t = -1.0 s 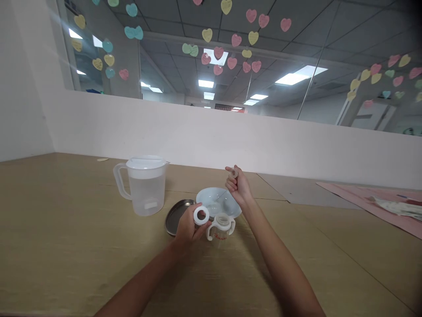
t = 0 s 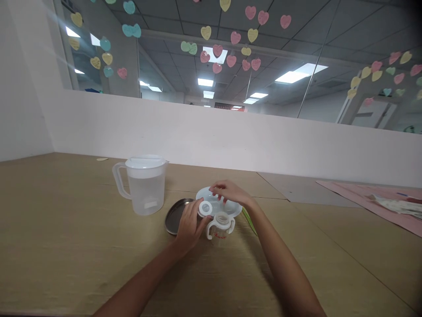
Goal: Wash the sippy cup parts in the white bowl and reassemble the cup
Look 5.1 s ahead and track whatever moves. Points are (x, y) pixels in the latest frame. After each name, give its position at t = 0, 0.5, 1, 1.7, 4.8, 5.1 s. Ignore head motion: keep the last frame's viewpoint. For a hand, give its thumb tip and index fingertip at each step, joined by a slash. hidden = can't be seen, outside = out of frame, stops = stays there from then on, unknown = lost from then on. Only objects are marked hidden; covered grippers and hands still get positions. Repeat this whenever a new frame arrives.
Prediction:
translucent plastic pitcher: (146, 185) (146, 185) (146, 185) (146, 185) (180, 189) (178, 189)
white screw ring: (205, 209) (203, 207) (231, 193) (226, 200) stops
left hand: (208, 216)/(205, 201) (205, 214)/(203, 199) (208, 218)/(205, 202) (206, 216)/(205, 203) (173, 168)/(173, 169) (171, 169)/(170, 171)
right hand: (212, 191)/(210, 194) (205, 203)/(204, 204) (235, 190)/(235, 190) (229, 196)/(228, 196) (256, 204)/(257, 207) (256, 205)/(257, 207)

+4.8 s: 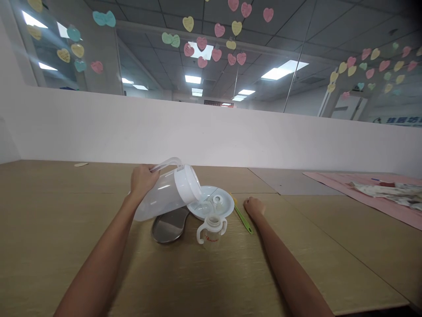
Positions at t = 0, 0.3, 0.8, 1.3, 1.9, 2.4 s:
left hand: (158, 171)/(159, 172) (156, 172)/(156, 174) (156, 174)/(155, 177) stops

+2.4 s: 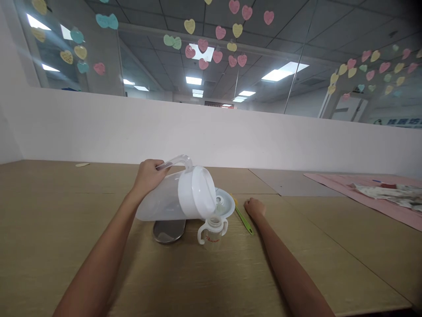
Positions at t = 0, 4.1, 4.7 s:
right hand: (249, 202)/(250, 205) (245, 205)/(244, 214) (237, 210)/(240, 216)

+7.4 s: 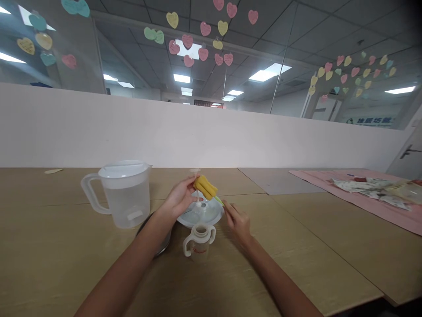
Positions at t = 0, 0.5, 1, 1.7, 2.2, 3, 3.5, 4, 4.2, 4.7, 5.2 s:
yellow sponge brush with green handle: (217, 199) (216, 200) (217, 200) (222, 197) (221, 198) (224, 203) (225, 205) (226, 204) (225, 205) (223, 204) (223, 209)
clear straw with white weight: (193, 185) (164, 202) (164, 233) hidden hidden (163, 237) stops
clear dome cap: hidden hidden hidden hidden (205, 214) (202, 191) (206, 193) (207, 191) (205, 191) (204, 194) (201, 197)
left hand: (199, 178)/(201, 178) (170, 193)/(174, 191) (174, 210)/(175, 211) (207, 218)/(200, 216) (210, 223)/(214, 207) (212, 201)/(205, 182) (214, 202)/(214, 183) (212, 204)/(216, 185) (212, 202)/(215, 183) (210, 206)/(211, 188) (207, 209)/(211, 189)
right hand: (228, 211)/(221, 202) (235, 208)/(226, 201) (233, 209)/(227, 201) (235, 207)/(229, 201) (233, 207)/(228, 201) (231, 211)/(228, 208) (232, 212)/(230, 214) (228, 211)/(228, 217) (229, 212)/(230, 220) (227, 210)/(232, 221) (226, 214)/(227, 221)

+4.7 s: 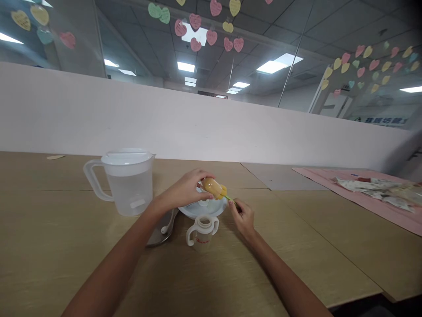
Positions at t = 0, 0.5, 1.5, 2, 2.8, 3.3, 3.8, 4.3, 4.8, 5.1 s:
yellow sponge brush with green handle: (226, 196) (226, 202) (228, 203) (230, 204) (219, 201) (217, 202) (222, 200) (230, 197) stops
clear dome cap: (209, 185) (204, 188) (206, 190) (217, 190) (161, 204) (163, 209) stops
left hand: (215, 197)/(215, 179) (211, 200)/(216, 181) (221, 203)/(223, 184) (225, 208)/(227, 186) (165, 208)/(174, 200) (166, 211)/(169, 202) (180, 197)/(186, 190) (208, 205)/(214, 203) (203, 178)/(202, 171) (203, 177)/(203, 173)

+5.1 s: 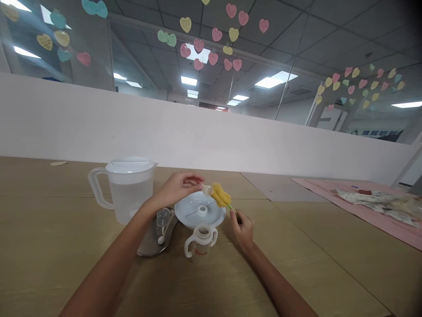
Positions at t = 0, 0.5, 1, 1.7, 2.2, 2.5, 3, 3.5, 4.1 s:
clear silicone nipple: (207, 189) (212, 191) (211, 191) (206, 196) (206, 192) (206, 194) (214, 192) (212, 191) (215, 197)
left hand: (204, 186)/(204, 183) (208, 193)/(209, 191) (207, 191)/(206, 196) (204, 188)/(201, 197) (201, 187)/(201, 191) (202, 187)/(204, 191) (210, 194)/(215, 193) (209, 194)/(215, 190) (212, 198)/(218, 194)

